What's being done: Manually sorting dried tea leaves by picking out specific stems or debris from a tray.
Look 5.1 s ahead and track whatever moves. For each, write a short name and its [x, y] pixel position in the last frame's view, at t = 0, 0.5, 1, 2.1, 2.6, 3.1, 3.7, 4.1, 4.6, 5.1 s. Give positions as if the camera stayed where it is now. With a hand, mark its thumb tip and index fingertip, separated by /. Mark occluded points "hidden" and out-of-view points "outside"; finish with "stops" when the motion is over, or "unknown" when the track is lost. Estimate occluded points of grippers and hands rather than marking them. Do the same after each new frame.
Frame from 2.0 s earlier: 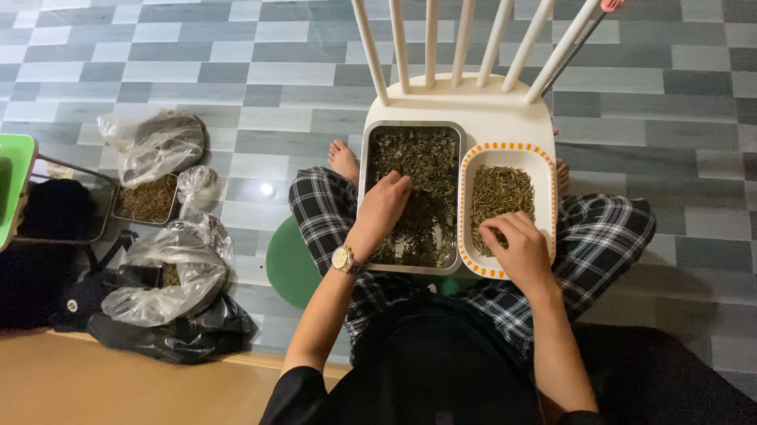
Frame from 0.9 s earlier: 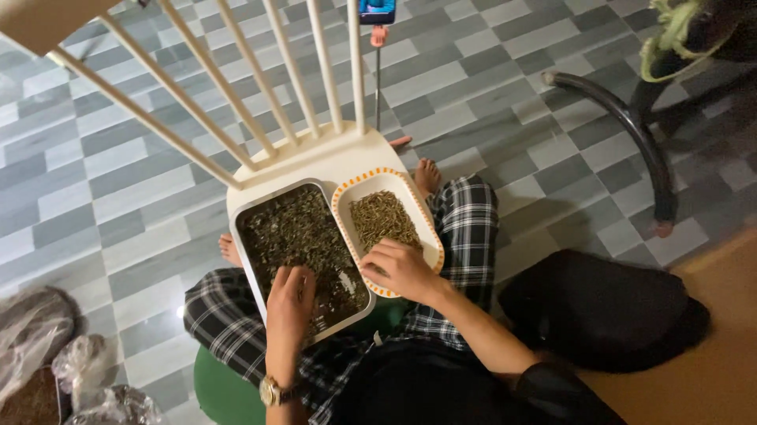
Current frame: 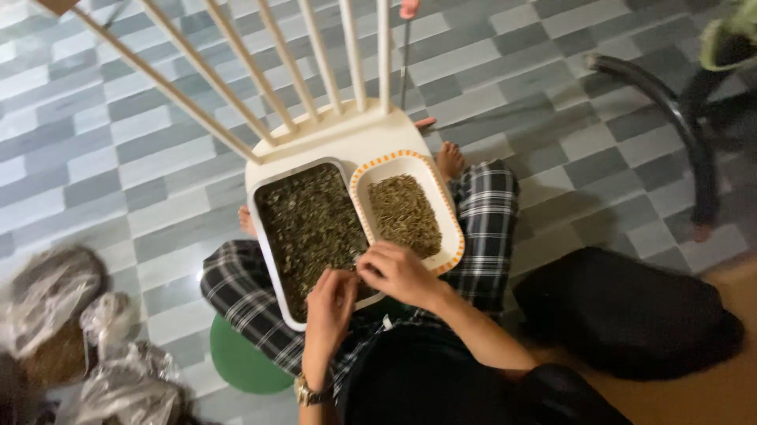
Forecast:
left hand: [354, 282]/[352, 280] [342, 283]/[338, 287] [313, 220]/[308, 208] [308, 210]/[302, 203] [304, 217]/[294, 214] [322, 214]/[312, 192] [320, 218]/[314, 212] [328, 219]/[316, 214] [323, 217]/[315, 205] [204, 277]/[205, 270]
right hand: [361, 269]/[364, 265] [415, 236]/[420, 236] [441, 199]/[449, 203] [427, 192]/[433, 192] [369, 189]/[366, 182] [372, 186]/[366, 176] [371, 191]/[365, 181] [369, 203]/[362, 190] [370, 213]/[364, 201] [408, 193]/[406, 179]

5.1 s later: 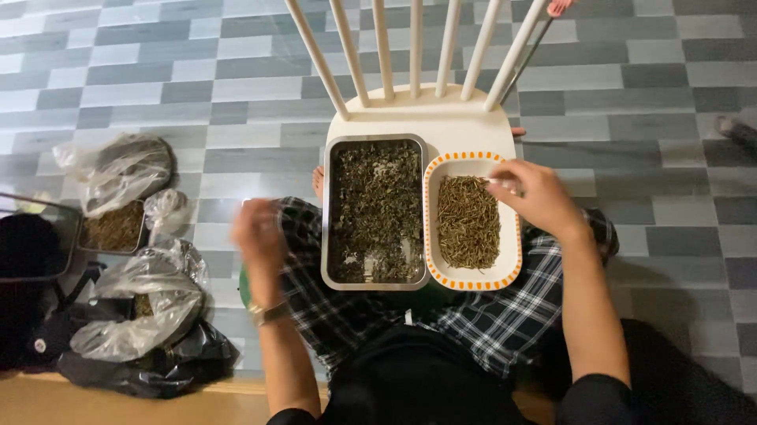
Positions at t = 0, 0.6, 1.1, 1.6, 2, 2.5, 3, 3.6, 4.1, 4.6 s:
left hand: [265, 207]/[268, 201] [300, 279]/[292, 268] [299, 286]/[304, 280] [238, 219]/[241, 216] [308, 168]/[310, 169] [312, 176]/[315, 181] [310, 180]/[312, 183] [385, 226]/[383, 186] [328, 209]/[314, 181] [318, 207]/[312, 180]
right hand: [488, 190]/[491, 175] [521, 196]/[530, 183] [525, 186]/[531, 178] [507, 183]/[511, 170] [502, 179]/[505, 152] [500, 175]/[504, 147] [496, 175]/[503, 148] [504, 162]/[506, 152] [488, 197]/[502, 173] [493, 179]/[502, 158]

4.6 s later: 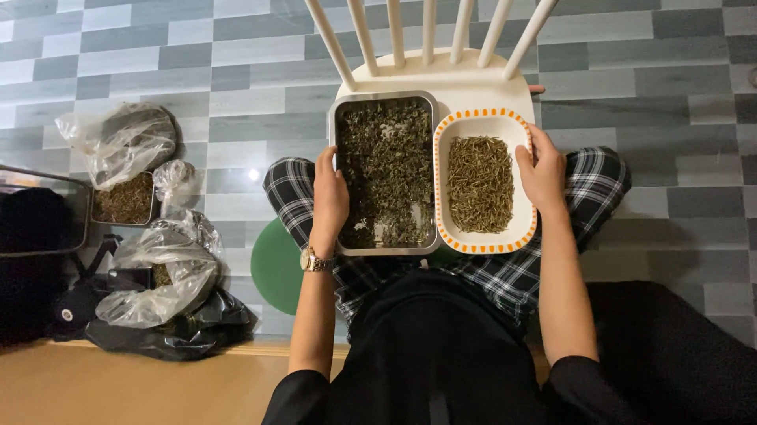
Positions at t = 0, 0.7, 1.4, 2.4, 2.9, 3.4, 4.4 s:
left hand: [338, 174]/[333, 146] [407, 141]/[400, 136] [393, 127]/[391, 125] [378, 133]/[380, 125] [384, 177]/[382, 171] [408, 221]/[406, 211] [410, 220]/[404, 207]
right hand: [519, 147]/[528, 125] [522, 145]/[527, 130] [514, 153]/[527, 131] [518, 157]/[529, 138] [517, 166]/[527, 158] [411, 219]/[417, 212] [440, 210]/[447, 198]

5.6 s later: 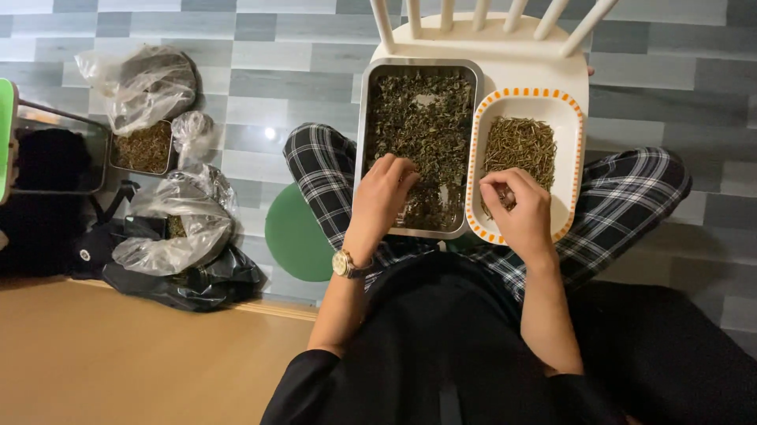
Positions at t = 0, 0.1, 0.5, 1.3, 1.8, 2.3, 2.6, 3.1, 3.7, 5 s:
left hand: [417, 175]/[412, 166] [423, 175]/[417, 163] [430, 164]/[431, 152] [437, 165]/[439, 159] [450, 178]/[452, 166] [446, 179]/[447, 164] [447, 180]/[445, 164] [446, 180]/[443, 171] [452, 183]/[449, 175] [434, 159]/[434, 148]
right hand: [483, 185]/[486, 183] [485, 186]/[486, 183] [482, 192]/[486, 186] [463, 191]/[468, 185] [455, 177]/[461, 172] [447, 178]/[453, 170] [449, 177]/[454, 170] [448, 179]/[451, 173] [455, 178]/[459, 175] [612, 5]/outside

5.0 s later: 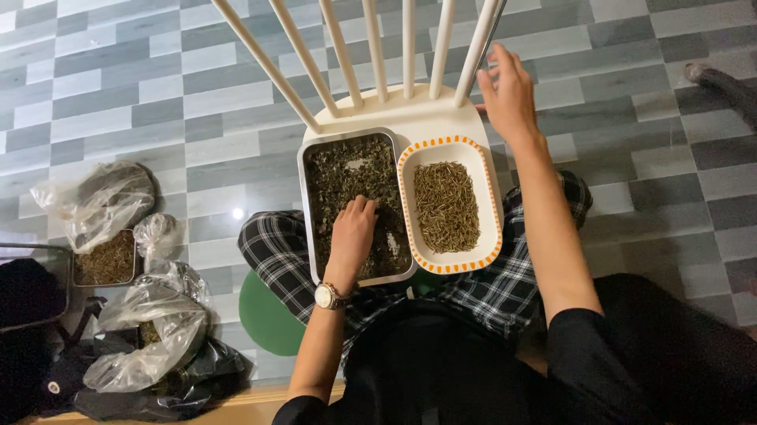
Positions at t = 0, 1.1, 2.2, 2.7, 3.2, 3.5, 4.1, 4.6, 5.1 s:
left hand: [375, 217]/[373, 208] [375, 218]/[373, 209] [349, 181]/[341, 169] [346, 177]/[336, 167] [346, 174]/[345, 167] [351, 179]/[343, 172] [371, 220]/[358, 185] [363, 205]/[371, 188] [345, 172]/[339, 167]
right hand: [480, 70]/[490, 46] [468, 55]/[469, 43] [378, 173]/[378, 165] [378, 171]/[379, 165] [375, 172]/[375, 166] [372, 175]/[375, 169] [449, 206]/[453, 201] [463, 229]/[467, 223] [461, 226]/[466, 220]

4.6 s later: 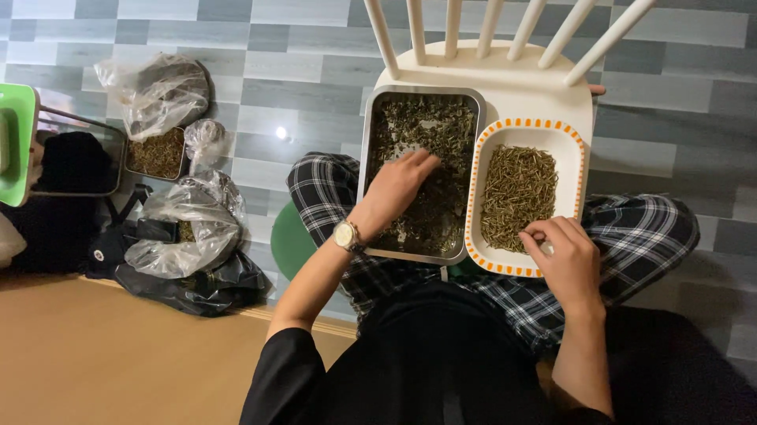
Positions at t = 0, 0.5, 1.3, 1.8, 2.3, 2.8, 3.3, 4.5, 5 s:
left hand: [419, 178]/[434, 162] [408, 136]/[403, 129] [415, 168]/[409, 165] [442, 246]/[438, 239] [430, 220]/[423, 216] [426, 157]/[425, 152] [431, 208]/[423, 205] [416, 229]/[407, 195] [412, 229]/[403, 197]
right hand: [524, 236]/[531, 232] [523, 233]/[531, 228] [506, 229]/[512, 226] [447, 240]/[454, 236] [481, 236]/[484, 233] [504, 232]/[510, 227] [463, 225]/[469, 217] [433, 194]/[428, 171] [431, 205]/[421, 179]

